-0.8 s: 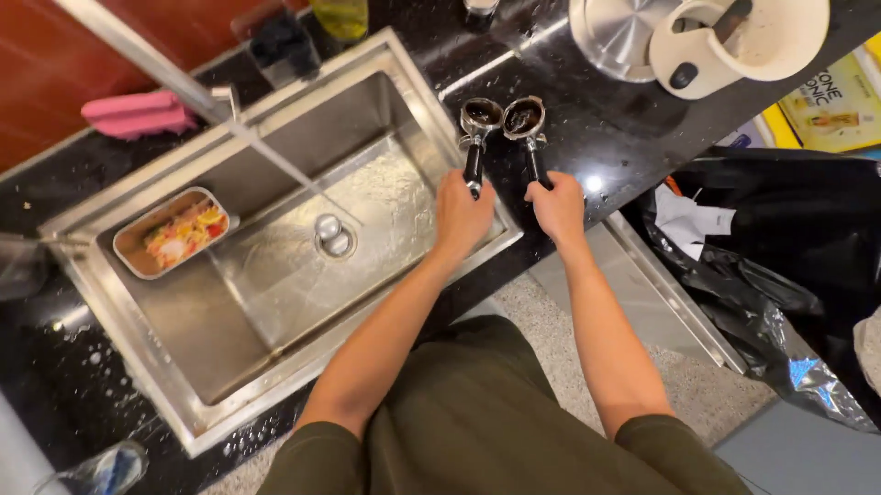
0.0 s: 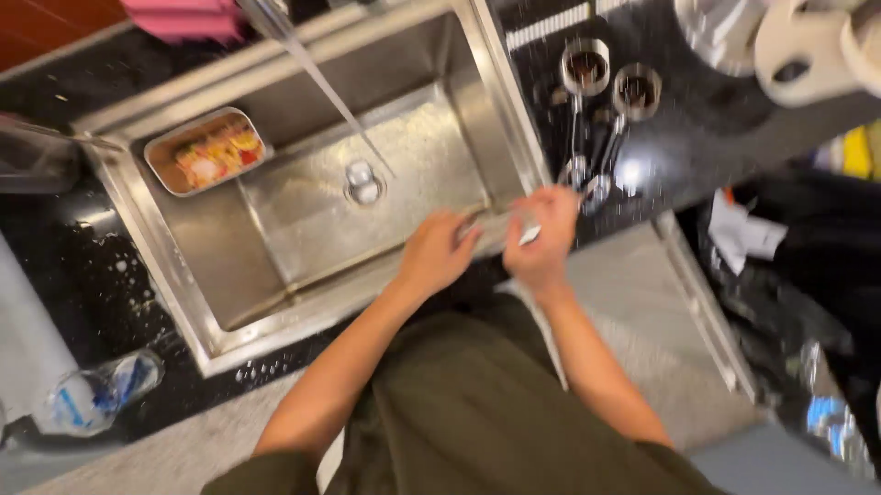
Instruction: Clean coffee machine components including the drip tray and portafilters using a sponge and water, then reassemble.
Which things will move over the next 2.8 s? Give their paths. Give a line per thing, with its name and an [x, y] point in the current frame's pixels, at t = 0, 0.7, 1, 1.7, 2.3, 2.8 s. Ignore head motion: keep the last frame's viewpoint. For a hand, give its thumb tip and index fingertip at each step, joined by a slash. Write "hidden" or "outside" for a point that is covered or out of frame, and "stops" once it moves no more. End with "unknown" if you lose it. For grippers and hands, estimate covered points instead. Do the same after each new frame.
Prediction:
small metal filter basket: [366, 191] [366, 191] [366, 191] [388, 161] [375, 155] [357, 133]
small metal filter basket: [359, 173] [345, 212] [340, 225] [315, 266] stops
left hand: [478, 235]/[468, 231] [382, 206]/[375, 172] [380, 229]/[373, 207] [386, 164]/[384, 159] [373, 161]/[372, 142] [366, 118]/[364, 117]
right hand: [525, 209]/[528, 196] [401, 232]/[399, 214] [402, 225]/[403, 208] [413, 215]/[412, 201] [389, 131]/[373, 134] [378, 112]/[367, 100]

